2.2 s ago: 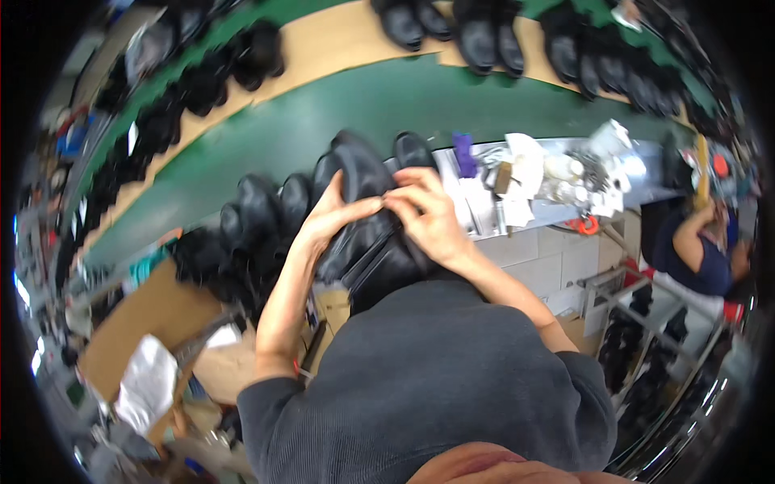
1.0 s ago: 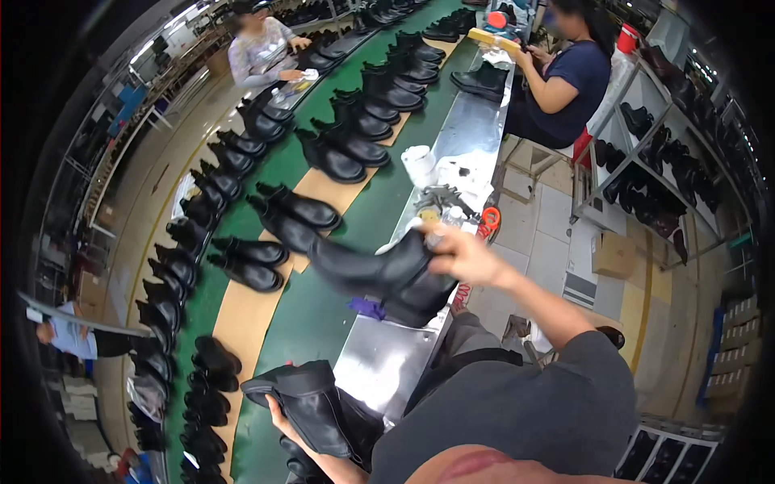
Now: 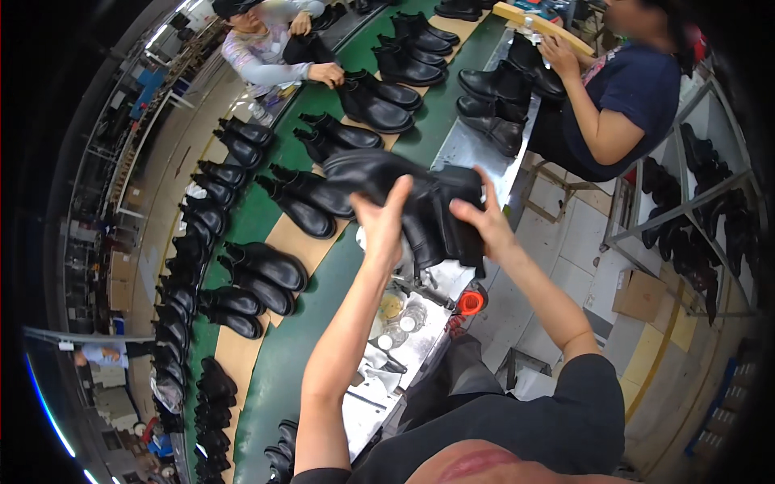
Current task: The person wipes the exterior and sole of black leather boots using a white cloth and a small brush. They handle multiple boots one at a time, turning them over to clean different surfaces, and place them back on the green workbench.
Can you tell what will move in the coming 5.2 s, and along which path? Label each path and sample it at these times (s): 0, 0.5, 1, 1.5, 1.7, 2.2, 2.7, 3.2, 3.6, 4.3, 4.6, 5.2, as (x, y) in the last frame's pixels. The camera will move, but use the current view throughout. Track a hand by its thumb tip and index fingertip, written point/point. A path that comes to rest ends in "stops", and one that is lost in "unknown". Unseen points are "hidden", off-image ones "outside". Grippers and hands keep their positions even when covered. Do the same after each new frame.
black leather ankle boot: (418, 206) (471, 173) (451, 191) (451, 191) (451, 191) hidden hidden hidden hidden hidden hidden hidden
black leather ankle boot: (230, 300) (230, 300) (230, 300) (230, 300) (230, 300) (231, 303) (303, 429) (315, 423) (283, 432) (273, 433) (277, 447) (250, 449)
black leather ankle boot: (230, 319) (230, 319) (230, 319) (230, 319) (230, 319) (237, 325) (303, 411) (331, 389) (319, 390) (294, 395) (313, 385) (287, 397)
left hand: (403, 178)/(369, 172) (490, 431)/(523, 450) (277, 478)/outside (243, 465)/(241, 466) (270, 455)/(277, 457) (292, 438)/(295, 439) (290, 421)/(302, 411) (288, 441)/(313, 424) (275, 441)/(292, 424) (276, 426)/(283, 411) (285, 432)/(291, 420) (270, 445)/(267, 424)
right hand: (455, 204)/(475, 171) (495, 178)/(495, 156) (460, 177)/(464, 156) (249, 312)/(229, 302) (244, 321)/(219, 309) (233, 318)/(230, 313) (315, 422)/(314, 418) (330, 384)/(345, 385) (320, 389)/(323, 386) (285, 387)/(291, 378) (306, 380)/(309, 392) (275, 386)/(285, 389)

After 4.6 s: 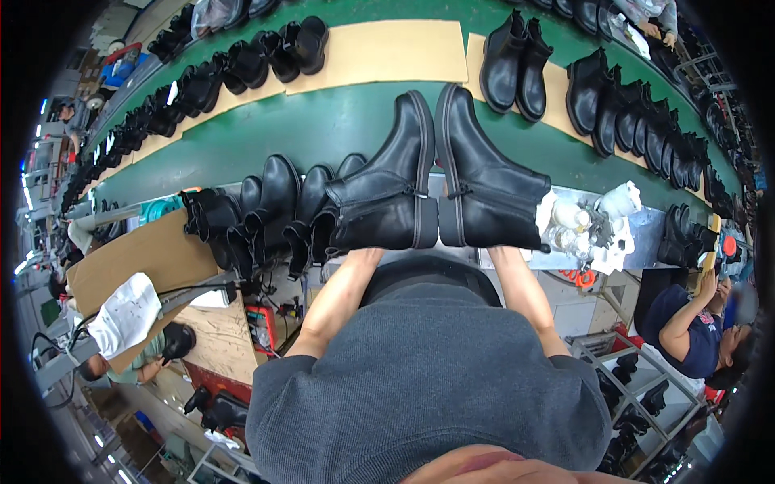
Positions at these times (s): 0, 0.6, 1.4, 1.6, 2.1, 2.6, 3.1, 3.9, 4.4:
black leather ankle boot: (387, 188) (409, 160) (399, 175) (401, 198) stops
black leather ankle boot: (484, 181) (468, 162) (452, 144) (457, 156) (456, 174) (460, 172) (468, 170) (469, 189) (469, 206)
white cloth: (520, 245) (520, 245) (520, 245) (520, 245) (520, 245) (520, 245) (523, 258) (549, 280) (509, 284)
left hand: (377, 173)/(406, 173) (382, 175)/(392, 148) (375, 192)/(397, 186) (385, 208)/(367, 182) (456, 225)/(428, 172) (467, 222)/(439, 164) (473, 224)/(447, 164) (462, 241)/(449, 176) (454, 252)/(445, 190)
right hand: (493, 173)/(464, 177) (495, 147)/(472, 153) (481, 170)/(468, 170) (478, 188)/(466, 186) (490, 233)/(495, 227) (526, 230)/(544, 214) (526, 249)/(527, 248) (568, 274)/(577, 255) (521, 283)/(538, 260)

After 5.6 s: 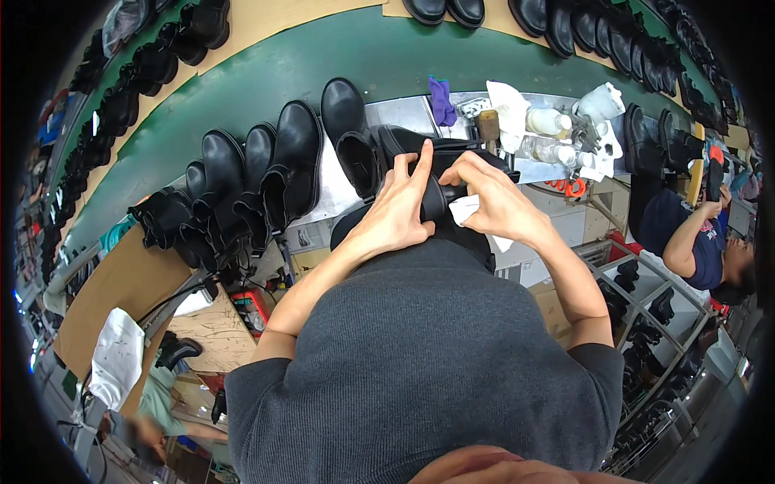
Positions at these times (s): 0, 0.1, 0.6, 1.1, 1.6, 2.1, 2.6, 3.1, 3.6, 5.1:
left hand: (427, 225)/(425, 142) (426, 225)/(425, 143) (419, 224)/(424, 147) (415, 226)/(427, 148) stops
right hand: (467, 214)/(451, 182) (465, 212)/(451, 182) (463, 216)/(446, 184) (459, 213)/(444, 184) (457, 203)/(447, 188) (451, 202)/(444, 185) (454, 220)/(440, 182) (457, 210)/(441, 186) (456, 209)/(439, 185) (448, 197)/(437, 185)

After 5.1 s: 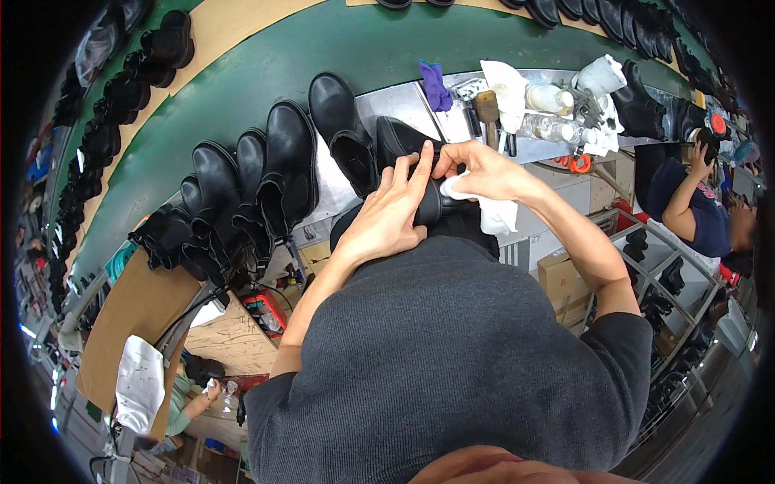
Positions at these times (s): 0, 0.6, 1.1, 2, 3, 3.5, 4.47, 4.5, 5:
black leather ankle boot: (420, 166) (421, 166) (420, 165) (444, 171) (448, 170) (447, 168) (423, 165) stops
white cloth: (487, 206) (483, 216) (483, 210) (475, 123) stops
white cloth: (506, 91) (506, 91) (506, 91) (499, 94) (528, 110) (537, 101) (482, 189) (482, 195) (478, 196)
left hand: (417, 228)/(426, 143) (413, 225)/(425, 141) (414, 229)/(423, 144) (415, 224)/(410, 131) stops
right hand: (450, 191)/(438, 178) (455, 209)/(441, 180) (451, 197)/(441, 182) (508, 87)/(508, 63) (547, 90)/(550, 83) (546, 84)/(549, 74) (449, 184)/(441, 162) (450, 189)/(441, 161) (451, 188)/(435, 159)

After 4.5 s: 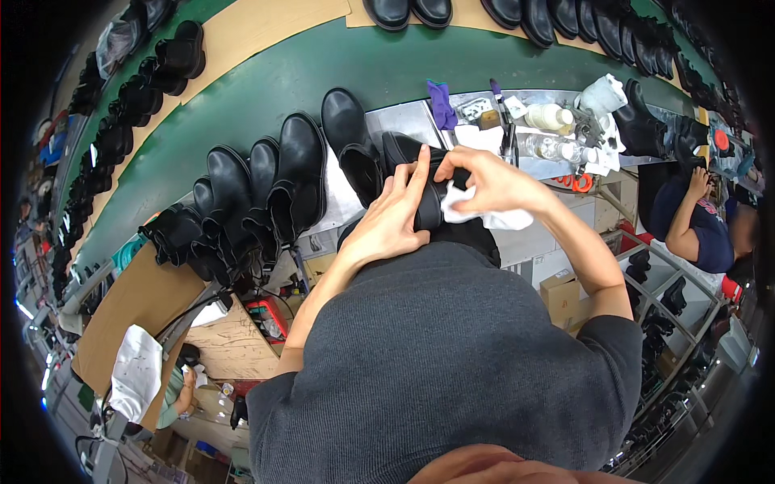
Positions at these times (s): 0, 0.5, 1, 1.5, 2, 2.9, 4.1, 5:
black leather ankle boot: (351, 143) (351, 143) (351, 143) (351, 143) (351, 143) (349, 151) (320, 175) (349, 128)
black leather ankle boot: (426, 179) (427, 177) (429, 178) (433, 179) (415, 127) (409, 143) (475, 140) (390, 132)
white cloth: (482, 209) (478, 210) (477, 216) (475, 191) (477, 159) stops
left hand: (422, 235)/(423, 148) (419, 233)/(419, 146) (419, 237)/(418, 149) (421, 237)/(423, 151) (420, 196)/(391, 146) (363, 124)/(327, 94) (278, 103)/(341, 100) (375, 173)/(352, 176)
right hand: (451, 203)/(443, 176) (452, 202)/(438, 174) (454, 214)/(444, 187) (450, 186)/(441, 178) (462, 121)/(457, 140) (383, 132)/(405, 78) (474, 57)/(428, 87) (643, 144)/(654, 132)

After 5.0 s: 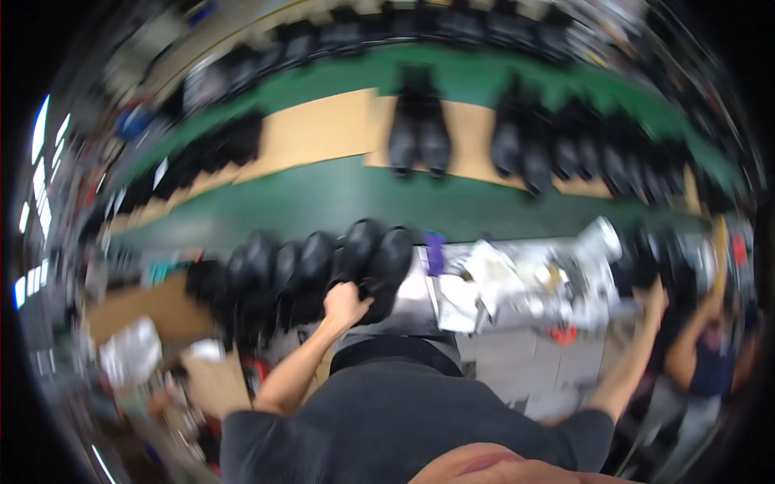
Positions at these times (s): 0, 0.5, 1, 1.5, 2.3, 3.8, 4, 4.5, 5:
black leather ankle boot: (352, 264) (295, 138) (259, 125) (240, 162) stops
black leather ankle boot: (387, 272) (329, 134) (285, 115) (279, 132) stops
black leather ankle boot: (632, 266) (667, 290) (476, 182) (364, 283) (365, 263) (338, 254) (344, 267) (343, 264) (338, 213)
black leather ankle boot: (649, 260) (680, 269) (602, 225) (390, 275) (410, 255) (429, 249) (427, 260) (415, 243) (382, 211)
left hand: (370, 301)/(352, 298) (310, 154)/(302, 149) (300, 131)/(284, 119) (336, 270)/(353, 276) (281, 251)/(334, 245) (317, 242)/(344, 233) (331, 256)/(357, 250) (318, 292)/(327, 236) (309, 232)/(341, 223)
right hand: (641, 287)/(655, 271) (695, 299)/(700, 296) (599, 275)/(622, 274) (422, 257)/(427, 263) (419, 250)/(396, 253) (431, 243)/(418, 229) (412, 259)/(402, 244) (424, 269)/(443, 214) (409, 230)/(399, 225)

